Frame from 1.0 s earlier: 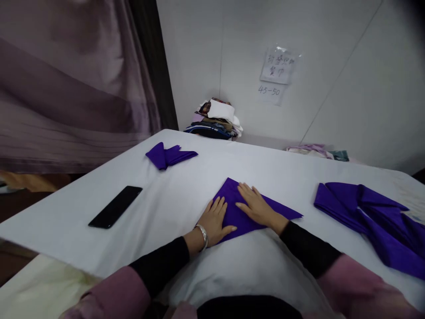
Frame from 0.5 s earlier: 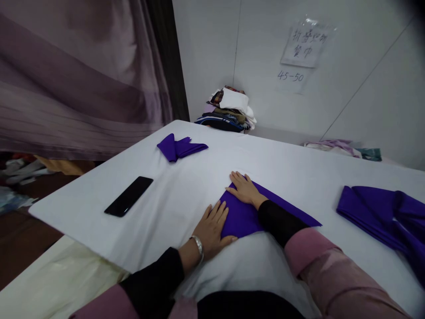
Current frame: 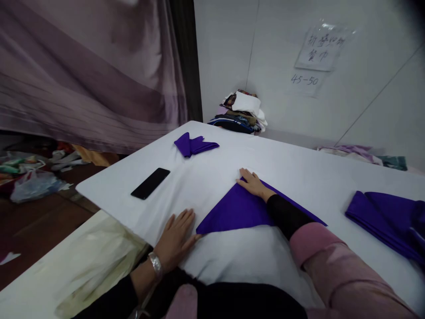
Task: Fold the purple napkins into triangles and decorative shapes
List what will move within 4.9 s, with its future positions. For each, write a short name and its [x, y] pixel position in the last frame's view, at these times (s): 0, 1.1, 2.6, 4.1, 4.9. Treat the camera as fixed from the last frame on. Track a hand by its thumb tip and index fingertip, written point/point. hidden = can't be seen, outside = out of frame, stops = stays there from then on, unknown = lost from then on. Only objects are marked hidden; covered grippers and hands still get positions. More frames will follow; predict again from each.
purple cloth napkin: [247, 211] [260, 153] [256, 198] stops
left hand: [199, 236]/[199, 215] [231, 158]/[227, 159] [261, 178]/[262, 173] [268, 183]/[268, 176] [274, 190]/[270, 179]
right hand: [237, 179]/[240, 170] [267, 144]/[265, 143] [283, 171]/[278, 161] [278, 169]/[278, 170] [269, 175]/[269, 165]

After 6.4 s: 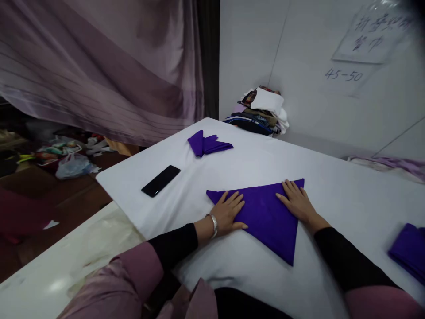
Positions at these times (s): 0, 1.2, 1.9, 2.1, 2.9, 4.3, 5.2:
left hand: [248, 228]/[247, 203] [207, 189]/[209, 186] [235, 205]/[230, 187] [253, 211]/[249, 190] [254, 212]/[251, 192] [246, 210]/[243, 191] [231, 213]/[232, 193]

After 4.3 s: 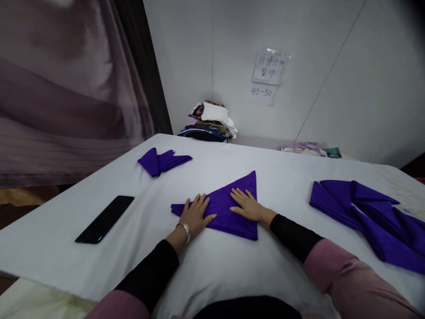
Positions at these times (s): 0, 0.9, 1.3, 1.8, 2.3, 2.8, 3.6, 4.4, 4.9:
left hand: [216, 214]/[211, 198] [203, 223]/[201, 204] [238, 256]/[237, 222] [184, 224]/[188, 212] [177, 210]/[182, 209] [176, 215]/[181, 214] [195, 214]/[198, 208] [223, 232]/[223, 210] [223, 232]/[223, 210]
right hand: [229, 210]/[229, 193] [235, 252]/[230, 222] [239, 261]/[232, 232] [241, 254]/[232, 232] [247, 239]/[241, 235] [249, 240]/[243, 237] [248, 240]/[241, 236] [242, 199]/[243, 187] [244, 182]/[247, 174]

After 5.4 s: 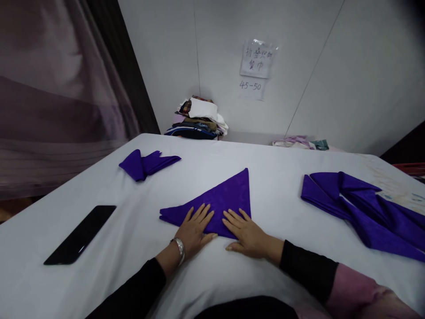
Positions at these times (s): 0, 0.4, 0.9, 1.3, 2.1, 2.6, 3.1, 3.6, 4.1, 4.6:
left hand: [215, 235]/[215, 212] [237, 233]/[234, 206] [236, 235]/[235, 212] [236, 235]/[235, 212] [235, 239]/[230, 210] [184, 226]/[189, 217] [176, 222]/[184, 215] [172, 224]/[181, 218] [209, 228]/[209, 214] [201, 225]/[195, 207]
right hand: [227, 251]/[221, 221] [232, 247]/[225, 212] [234, 189]/[236, 177] [239, 170]/[242, 164] [227, 237]/[222, 212] [227, 242]/[220, 218] [228, 240]/[221, 220] [229, 242]/[221, 225] [231, 254]/[220, 234] [230, 256]/[220, 234]

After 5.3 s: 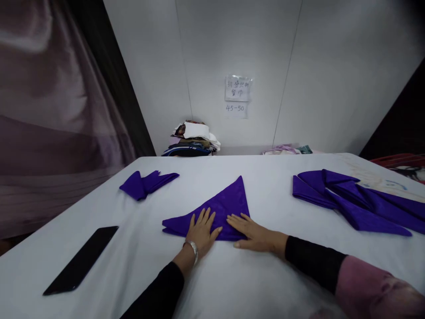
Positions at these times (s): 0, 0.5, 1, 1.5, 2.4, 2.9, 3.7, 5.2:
purple cloth napkin: [220, 211] [220, 211] [220, 211] [222, 213] [219, 209] [219, 209] [221, 216] [221, 229]
left hand: [220, 227]/[215, 212] [220, 228]/[215, 213] [220, 229]/[216, 213] [220, 229]/[216, 214] [221, 228]/[216, 213] [220, 226]/[217, 213] [168, 230]/[176, 225] [162, 270]/[169, 267]
right hand: [235, 247]/[226, 220] [230, 191]/[230, 183] [246, 178]/[240, 174] [238, 179]/[238, 178] [235, 192]/[234, 184] [230, 249]/[220, 226] [248, 240]/[240, 240] [260, 245]/[247, 238]

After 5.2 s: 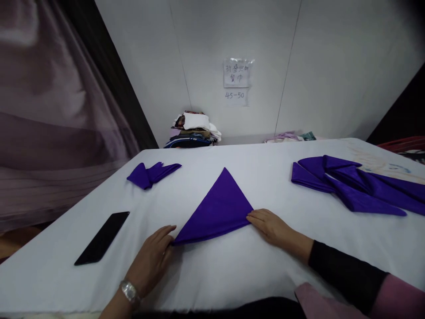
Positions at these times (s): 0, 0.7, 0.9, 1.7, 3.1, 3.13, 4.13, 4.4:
purple cloth napkin: [219, 211] [218, 205] [219, 202] [228, 198] [246, 202] stops
left hand: [170, 246]/[175, 243] [193, 187]/[192, 190] [201, 177]/[199, 179] [220, 175]/[217, 178] [214, 193]/[213, 193] stops
right hand: [257, 224]/[245, 219] [265, 225]/[251, 218] [266, 224]/[251, 214] [263, 222]/[254, 205] [278, 185]/[272, 183] [276, 185]/[270, 182] [268, 188]/[264, 183] [274, 187]/[269, 182]

